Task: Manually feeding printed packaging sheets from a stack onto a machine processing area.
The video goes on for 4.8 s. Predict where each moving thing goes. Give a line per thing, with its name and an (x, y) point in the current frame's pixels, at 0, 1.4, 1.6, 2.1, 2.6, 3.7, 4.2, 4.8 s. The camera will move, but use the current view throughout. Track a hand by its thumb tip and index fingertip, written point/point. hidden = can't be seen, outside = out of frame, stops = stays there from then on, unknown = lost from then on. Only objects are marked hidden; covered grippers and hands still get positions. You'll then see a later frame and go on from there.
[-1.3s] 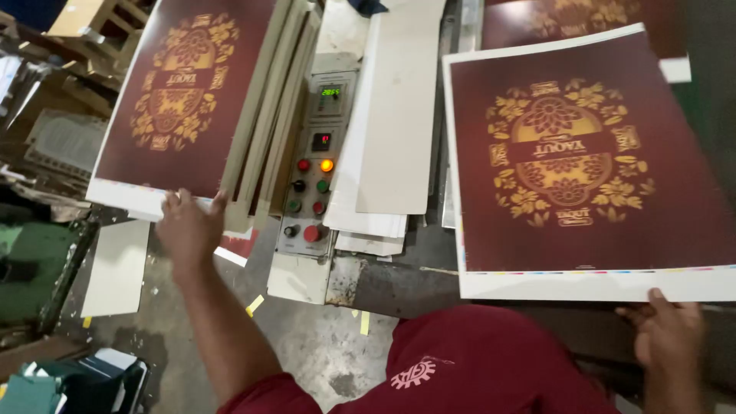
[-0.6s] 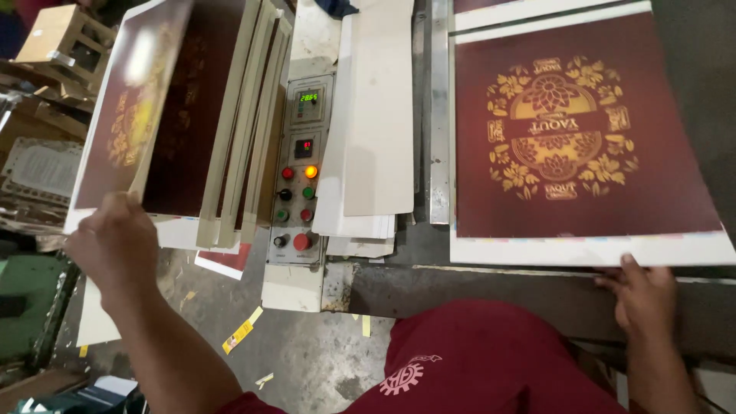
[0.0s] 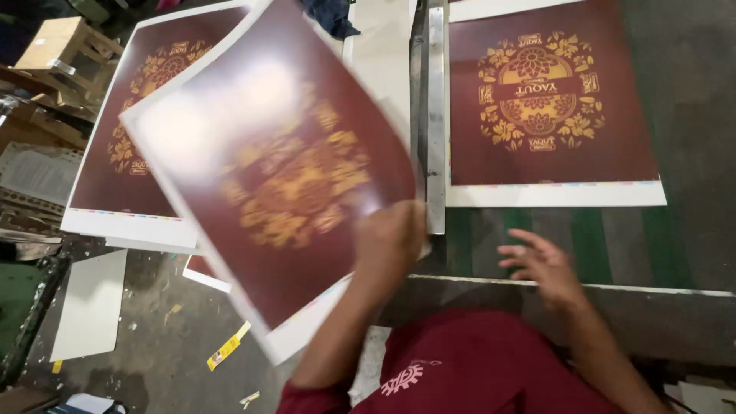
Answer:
maroon and gold printed sheet: (293, 178) (553, 164) (554, 163) (538, 121) (512, 80) (512, 80) hidden hidden
maroon and gold printed sheet: (140, 92) (146, 105) (155, 102) (220, 141) (350, 155) (542, 165) (532, 156) (526, 106)
maroon and gold printed sheet: hidden (116, 155) (116, 155) (116, 155) (116, 155) (116, 155) (116, 155) (156, 99)
left hand: (418, 217)/(410, 223) (113, 210)/(108, 232) (147, 191)/(157, 217) (326, 190)/(326, 199) (528, 225)/(506, 229) (273, 240)/(267, 245) (204, 217)/(175, 213) (189, 222)/(175, 218)
right hand: (515, 248)/(511, 232) (649, 302)/(656, 297) (636, 301)/(648, 290) (616, 242)/(615, 236) (533, 244)/(524, 237) (647, 314)/(653, 305) (635, 297)/(640, 289) (603, 211)/(609, 203)

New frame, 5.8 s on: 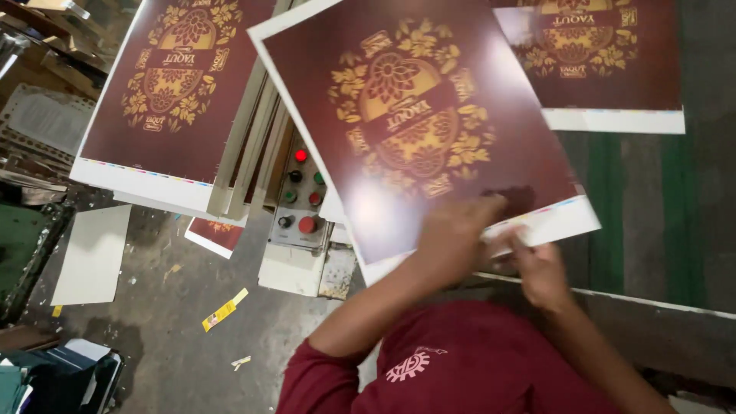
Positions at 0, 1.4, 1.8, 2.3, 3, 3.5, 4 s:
maroon and gold printed sheet: (409, 113) (602, 84) (602, 84) (602, 84) (602, 84) hidden hidden
maroon and gold printed sheet: (179, 60) (187, 70) (348, 132) (466, 142) (587, 165) (593, 136) (578, 31)
maroon and gold printed sheet: hidden (180, 61) (180, 61) (180, 61) (180, 61) (204, 63) (333, 113)
left hand: (512, 231)/(499, 201) (212, 165)/(216, 180) (491, 201)/(477, 208) (439, 190)/(436, 168) (202, 201)/(181, 207) (193, 153)/(199, 176) (436, 198)/(426, 206)
right hand: (513, 234)/(503, 240) (629, 245)/(632, 237) (495, 253)/(491, 231) (560, 254)/(553, 254) (669, 319)/(674, 313) (639, 271)/(642, 265) (576, 254)/(570, 239)

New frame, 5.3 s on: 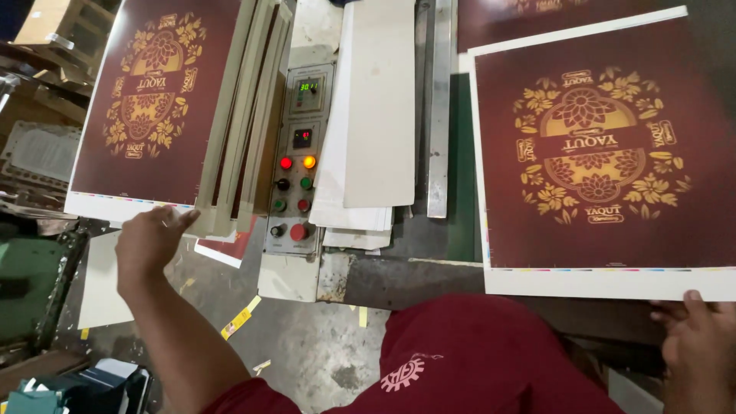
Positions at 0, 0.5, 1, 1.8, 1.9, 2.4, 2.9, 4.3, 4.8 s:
maroon and gold printed sheet: (590, 143) (572, 138) (532, 24) (532, 24) (532, 24) (532, 24) hidden hidden hidden
maroon and gold printed sheet: (151, 83) (160, 99) (240, 125) (453, 141) (478, 137) (577, 145) (563, 132) (558, 39) (558, 39)
maroon and gold printed sheet: hidden (132, 101) (132, 101) (132, 101) (132, 101) (132, 101) (160, 106) (500, 135) (579, 149)
left hand: (195, 214)/(174, 219) (167, 180)/(173, 209) (352, 196)/(346, 203) (365, 180)/(362, 163) (296, 184)/(295, 174) (198, 222)/(176, 214) (164, 194)/(174, 214) (258, 175)/(255, 185) (197, 215)/(178, 220)
right hand: (688, 295)/(695, 280) (644, 279)/(649, 270) (607, 234)/(615, 221) (572, 243)/(570, 232) (592, 252)/(594, 238) (689, 297)/(688, 289) (641, 270)/(647, 262) (611, 258)/(612, 247) (687, 303)/(689, 294)

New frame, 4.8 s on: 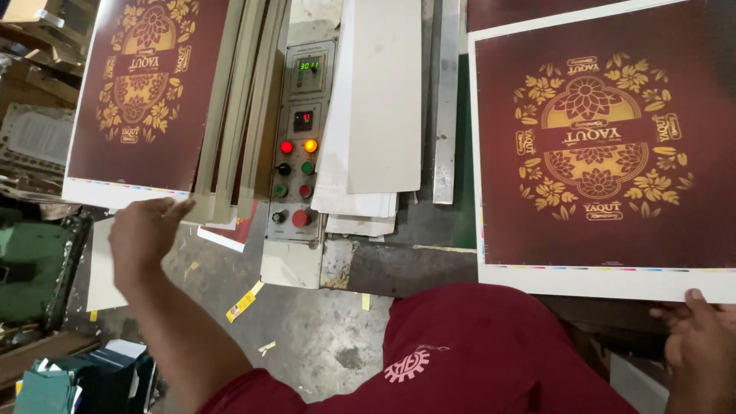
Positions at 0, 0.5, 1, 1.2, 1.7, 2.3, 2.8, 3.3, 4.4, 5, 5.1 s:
maroon and gold printed sheet: (590, 135) (578, 125) outside outside outside outside outside hidden hidden hidden hidden
maroon and gold printed sheet: (145, 64) (170, 92) (237, 106) (311, 113) (429, 109) (577, 125) (582, 130) outside stops
maroon and gold printed sheet: hidden (135, 66) (135, 66) (135, 66) (135, 66) (135, 66) (131, 73) (178, 110) (496, 121) (587, 133) (583, 132)
maroon and gold printed sheet: hidden hidden hidden hidden hidden hidden (192, 93) (192, 93) (192, 93) (143, 60) (147, 61)
left hand: (189, 202)/(171, 208) (214, 176)/(219, 194) (347, 185)/(345, 185) (450, 197)/(445, 197) (455, 190)/(440, 172) (194, 200)/(167, 221) (123, 183)/(129, 199) (296, 190)/(297, 196) (209, 177)/(196, 171) (175, 192)/(169, 197) (145, 189)/(145, 202)
right hand: (691, 293)/(694, 284) (647, 270)/(654, 261) (605, 232)/(609, 217) (532, 226)/(530, 208) (545, 231)/(539, 228) (668, 276)/(682, 262) (655, 273)/(664, 268) (630, 225)/(640, 211) (612, 247)/(614, 236) (684, 288)/(690, 280) (676, 287)/(682, 280)

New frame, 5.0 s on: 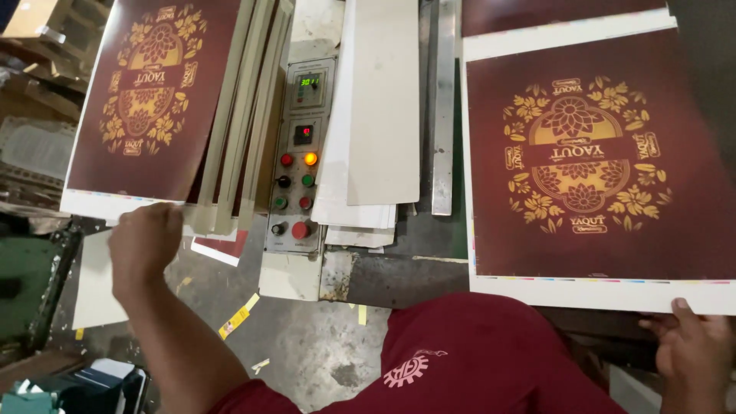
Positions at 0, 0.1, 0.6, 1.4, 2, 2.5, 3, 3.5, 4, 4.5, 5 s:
maroon and gold printed sheet: (577, 152) (573, 152) (561, 101) outside outside outside outside hidden hidden hidden hidden
maroon and gold printed sheet: (149, 80) (153, 81) (173, 113) (344, 141) (472, 149) (567, 161) (529, 118) (495, 115) stops
maroon and gold printed sheet: hidden (144, 80) (144, 80) (144, 80) (144, 80) (144, 80) (141, 98) (285, 154) (403, 134) (527, 143) (571, 156)
maroon and gold printed sheet: hidden hidden hidden hidden hidden hidden (113, 105) (113, 105) (113, 105) (113, 105) (151, 83)
left hand: (176, 209)/(169, 213) (146, 205)/(145, 219) (232, 181)/(235, 202) (495, 216)/(484, 215) (212, 202)/(172, 194) (200, 208)/(183, 215) (160, 191)/(168, 211) (420, 208)/(415, 211) (451, 215)/(439, 188) (205, 218)/(171, 226) (167, 213)/(170, 215)
right hand: (675, 302)/(681, 294) (668, 300)/(673, 293) (640, 223)/(642, 217) (470, 249)/(467, 237) (597, 264)/(598, 255) (696, 311)/(694, 304) (626, 215)/(629, 208) (503, 238)/(498, 220) (526, 246)/(520, 247) (623, 269)/(631, 253) (647, 292)/(662, 280)

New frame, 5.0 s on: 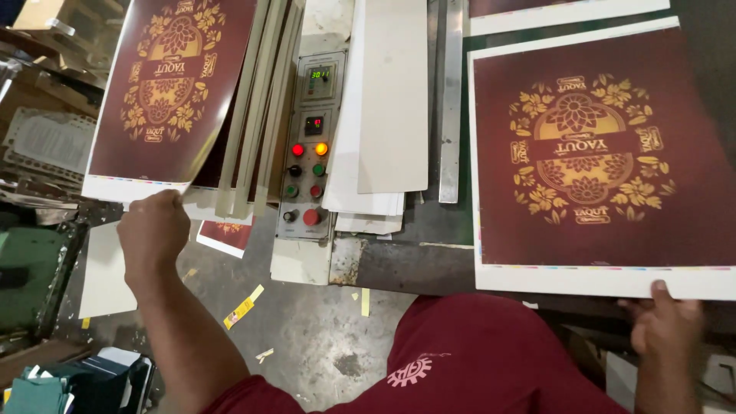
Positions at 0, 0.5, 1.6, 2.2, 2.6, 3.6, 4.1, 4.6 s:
maroon and gold printed sheet: (578, 146) (559, 105) outside outside outside hidden hidden hidden
maroon and gold printed sheet: (169, 69) (165, 80) (339, 138) (532, 121) (563, 121) (549, 4) stops
maroon and gold printed sheet: hidden hidden (156, 77) (156, 77) (161, 73) (347, 130) (456, 115) (594, 133)
left hand: (177, 204)/(180, 207) (213, 219)/(188, 199) (506, 222)/(492, 225) (223, 190)/(182, 189) (185, 195)/(181, 201) (501, 204)/(490, 209) (272, 187)/(264, 176) (220, 205)/(195, 215)
right hand: (654, 280)/(669, 269) (617, 200)/(619, 193) (468, 239)/(468, 225) (632, 246)/(642, 235) (650, 243)/(660, 236) (467, 259)/(462, 237) (560, 240)/(563, 228) (681, 280)/(686, 272)

